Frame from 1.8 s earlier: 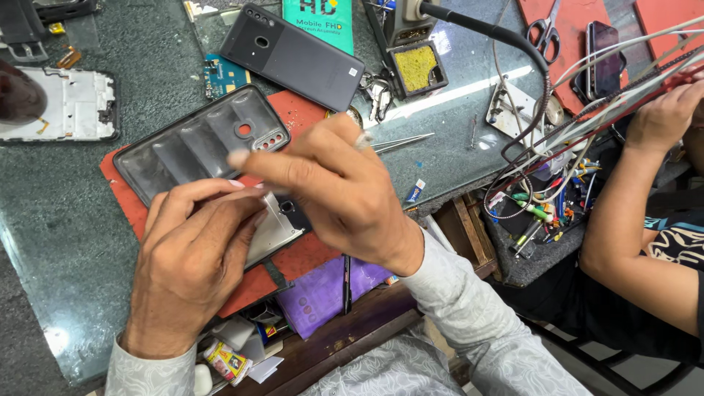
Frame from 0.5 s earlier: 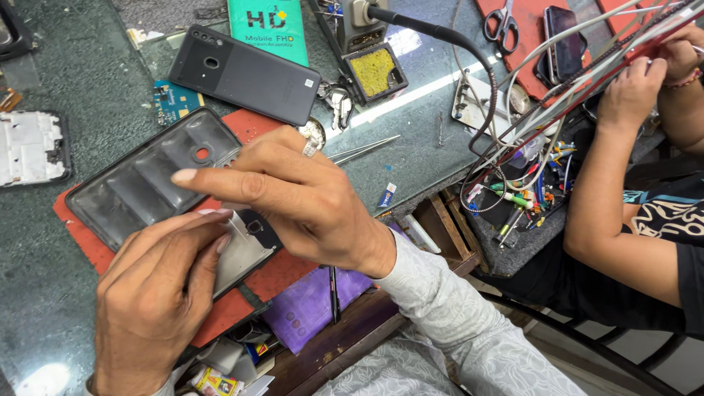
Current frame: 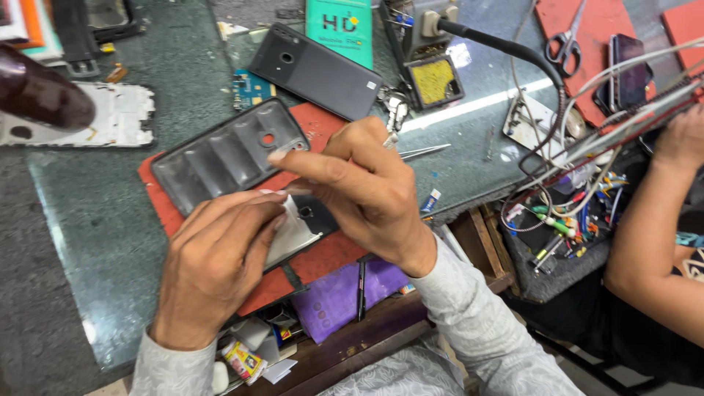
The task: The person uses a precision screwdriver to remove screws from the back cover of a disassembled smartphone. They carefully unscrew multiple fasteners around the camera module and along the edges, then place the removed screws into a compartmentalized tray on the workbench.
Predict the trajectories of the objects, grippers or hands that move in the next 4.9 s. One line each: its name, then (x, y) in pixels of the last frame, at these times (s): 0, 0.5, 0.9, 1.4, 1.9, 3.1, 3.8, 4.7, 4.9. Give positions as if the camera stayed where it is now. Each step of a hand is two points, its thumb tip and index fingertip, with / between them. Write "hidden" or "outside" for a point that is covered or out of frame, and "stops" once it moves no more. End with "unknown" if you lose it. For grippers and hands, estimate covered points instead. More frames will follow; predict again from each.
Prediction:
silver precision screwdriver with red cap: hidden (295, 191) (283, 197) (321, 165) (319, 174) (329, 176) (325, 217) (303, 225) (299, 215)
left hand: (277, 221)/(277, 204) (275, 231)/(272, 214) (273, 232)/(264, 218) (250, 225)/(239, 216) (247, 223)/(236, 213) (255, 228)/(234, 207) (223, 210)/(221, 207) (254, 237)/(242, 221) (275, 276)/(264, 247)
right hand: (306, 181)/(279, 153) (326, 184)/(284, 155) (308, 184)/(267, 163) (312, 174)/(329, 121) (313, 180)/(336, 141) (318, 182)/(345, 137) (323, 220)/(318, 188) (304, 214)/(289, 192) (308, 209)/(288, 183)

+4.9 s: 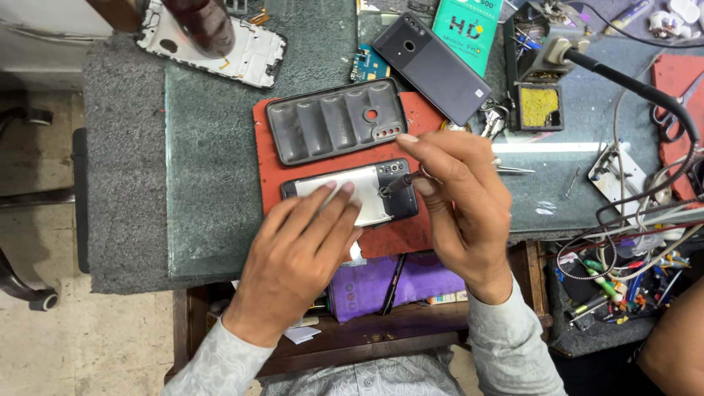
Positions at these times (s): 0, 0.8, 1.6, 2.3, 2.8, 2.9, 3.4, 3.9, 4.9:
silver precision screwdriver with red cap: (405, 181) (422, 181) (424, 179) (420, 187) (458, 167) (502, 171) (560, 193) (574, 194) (610, 194)
left hand: (351, 234)/(351, 204) (359, 240)/(363, 217) (361, 237)/(359, 214) (352, 243)/(363, 220) (352, 242)/(361, 219) (350, 242)/(361, 220) (382, 238)/(364, 217) (389, 231)/(374, 209) (381, 228)/(369, 212)
right hand: (411, 180)/(410, 148) (410, 182)/(415, 150) (413, 188)/(412, 157) (421, 197)/(405, 163) (437, 173)/(470, 137) (473, 174)/(519, 154) (547, 190)/(563, 193) (539, 178)/(540, 171) (481, 146)/(480, 136)

